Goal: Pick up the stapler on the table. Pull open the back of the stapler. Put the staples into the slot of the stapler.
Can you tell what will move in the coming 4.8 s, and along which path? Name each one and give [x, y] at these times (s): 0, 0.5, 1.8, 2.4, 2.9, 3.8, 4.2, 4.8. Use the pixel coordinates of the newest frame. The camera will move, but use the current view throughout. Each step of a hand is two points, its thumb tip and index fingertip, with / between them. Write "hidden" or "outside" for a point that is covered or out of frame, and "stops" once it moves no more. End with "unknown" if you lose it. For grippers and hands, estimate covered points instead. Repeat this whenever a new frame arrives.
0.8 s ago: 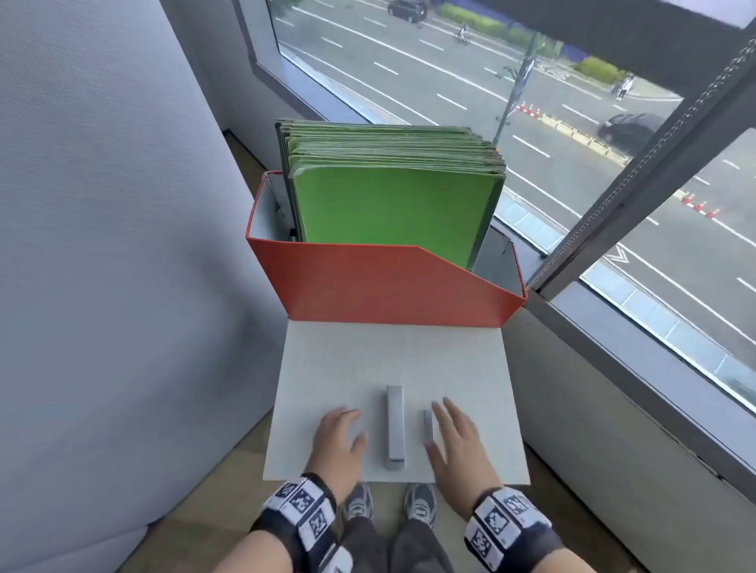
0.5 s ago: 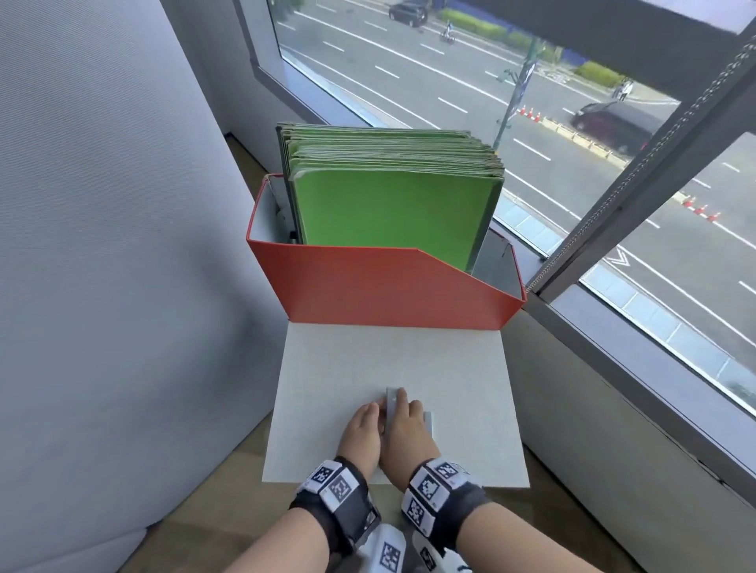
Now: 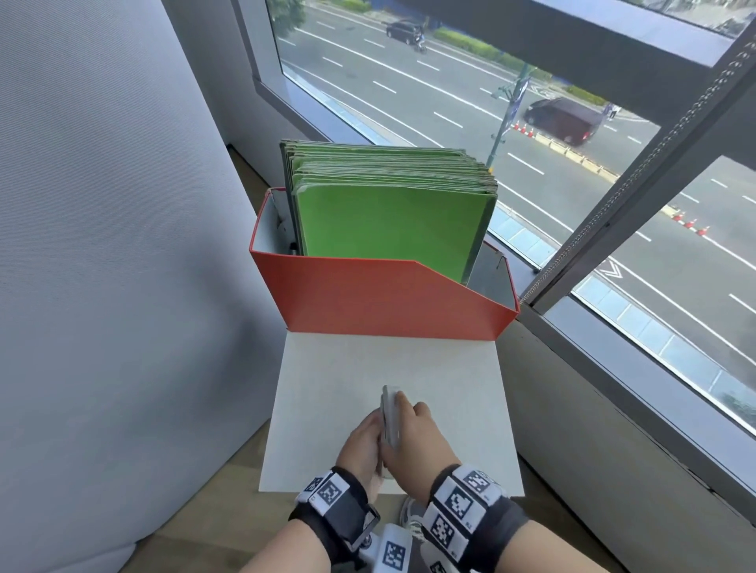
left hand: [389, 417]/[407, 419] [402, 420]/[415, 421] [377, 444]/[396, 436] [377, 438]/[396, 429] [386, 440]/[402, 432] [384, 432]/[406, 432] [382, 429]/[405, 425] [383, 442]/[404, 441]
right hand: [388, 431]/[392, 397] [401, 452]/[401, 415] [415, 374]/[419, 387] [431, 440]/[430, 427] [398, 417]/[402, 417] [400, 442]/[396, 437] [391, 448]/[391, 450] [409, 380]/[411, 377]

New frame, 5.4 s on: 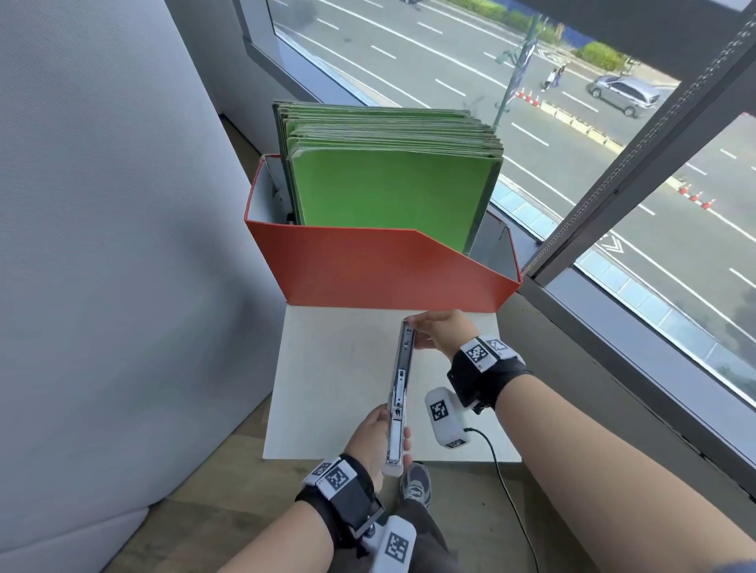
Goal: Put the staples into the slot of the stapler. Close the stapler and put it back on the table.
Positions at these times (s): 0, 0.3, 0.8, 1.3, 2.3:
light grey stapler: [399, 399] [395, 404] [399, 402] [401, 400] [318, 325]
left hand: [389, 422]/[406, 416] [377, 384]/[404, 401] [414, 386]/[416, 392] [414, 396]/[416, 395] [327, 332]/[324, 323]
right hand: [409, 323]/[406, 327] [401, 350]/[400, 349] [409, 416]/[416, 406] [404, 424]/[406, 423] [325, 354]/[316, 343]

